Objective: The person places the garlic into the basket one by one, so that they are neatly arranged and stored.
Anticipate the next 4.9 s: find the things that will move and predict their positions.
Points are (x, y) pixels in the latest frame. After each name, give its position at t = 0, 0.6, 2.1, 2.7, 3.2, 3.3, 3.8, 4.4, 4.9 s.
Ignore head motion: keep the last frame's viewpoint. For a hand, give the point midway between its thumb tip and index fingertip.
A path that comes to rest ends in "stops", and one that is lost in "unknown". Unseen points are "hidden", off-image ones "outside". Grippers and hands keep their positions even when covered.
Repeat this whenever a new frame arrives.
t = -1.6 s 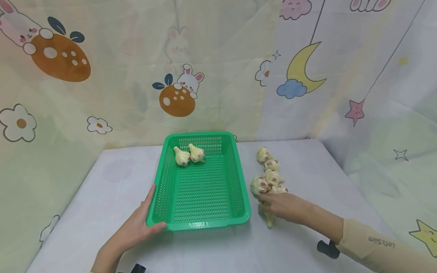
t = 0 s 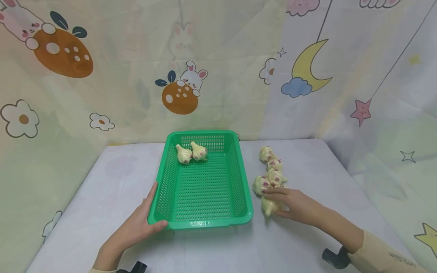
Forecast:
garlic bulb: (270, 205) (269, 199) (233, 165) (218, 165) (208, 156) (206, 154) (194, 162) (187, 169) (185, 168)
right hand: (271, 207) (270, 201) (234, 164) (218, 165) (207, 156) (206, 154) (198, 166) (189, 168) (188, 168)

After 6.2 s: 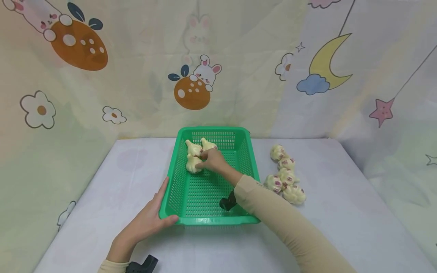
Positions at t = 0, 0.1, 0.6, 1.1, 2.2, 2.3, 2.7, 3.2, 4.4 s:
garlic bulb: (286, 165) (286, 165) (286, 165) (286, 165) (285, 163) (285, 163) (289, 164) (295, 166) (299, 165)
left hand: (174, 196) (174, 196) (174, 196) (174, 196) (174, 197) (174, 197) (174, 197) (173, 196) (168, 180)
right hand: (200, 166) (201, 165) (222, 144) (282, 141) (287, 169) (288, 169) (294, 168) (298, 167) (302, 166)

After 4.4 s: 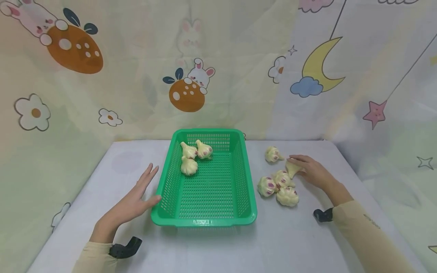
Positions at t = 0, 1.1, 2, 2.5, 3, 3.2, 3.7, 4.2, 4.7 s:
garlic bulb: (293, 167) (294, 166) (295, 165) (297, 163) stops
right hand: (296, 167) (296, 166) (298, 165) (299, 164) (300, 164) (301, 164) stops

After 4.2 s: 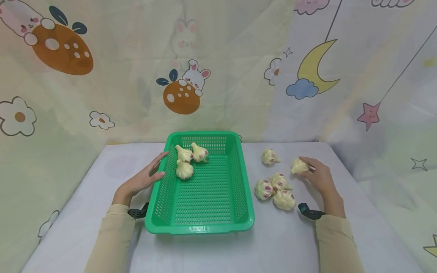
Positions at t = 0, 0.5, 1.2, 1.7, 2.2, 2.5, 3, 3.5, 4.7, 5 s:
garlic bulb: (299, 166) (297, 165) (296, 162) (293, 161) (289, 159) (288, 158) (285, 157) (281, 156) (273, 157) (271, 158)
right hand: (303, 167) (301, 165) (300, 163) (296, 161) (292, 160) (290, 159) (286, 157) (283, 156) (274, 157) (270, 158)

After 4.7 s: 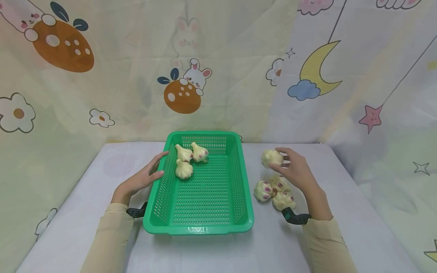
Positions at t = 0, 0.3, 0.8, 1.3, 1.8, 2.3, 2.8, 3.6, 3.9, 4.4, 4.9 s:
garlic bulb: (274, 159) (271, 159) (266, 160) (260, 161) (257, 162) (256, 160) (245, 158) (218, 149) (204, 150) (201, 159) (204, 165)
right hand: (274, 159) (271, 159) (266, 161) (262, 162) (259, 163) (259, 161) (247, 159) (219, 147) (206, 147) (204, 157) (204, 163)

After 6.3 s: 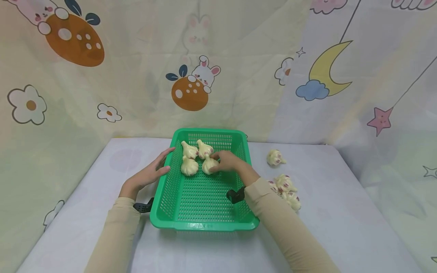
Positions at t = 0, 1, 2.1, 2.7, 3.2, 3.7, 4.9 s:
right hand: (211, 164) (211, 166) (212, 164) (212, 164) (211, 160) (219, 145) (276, 152)

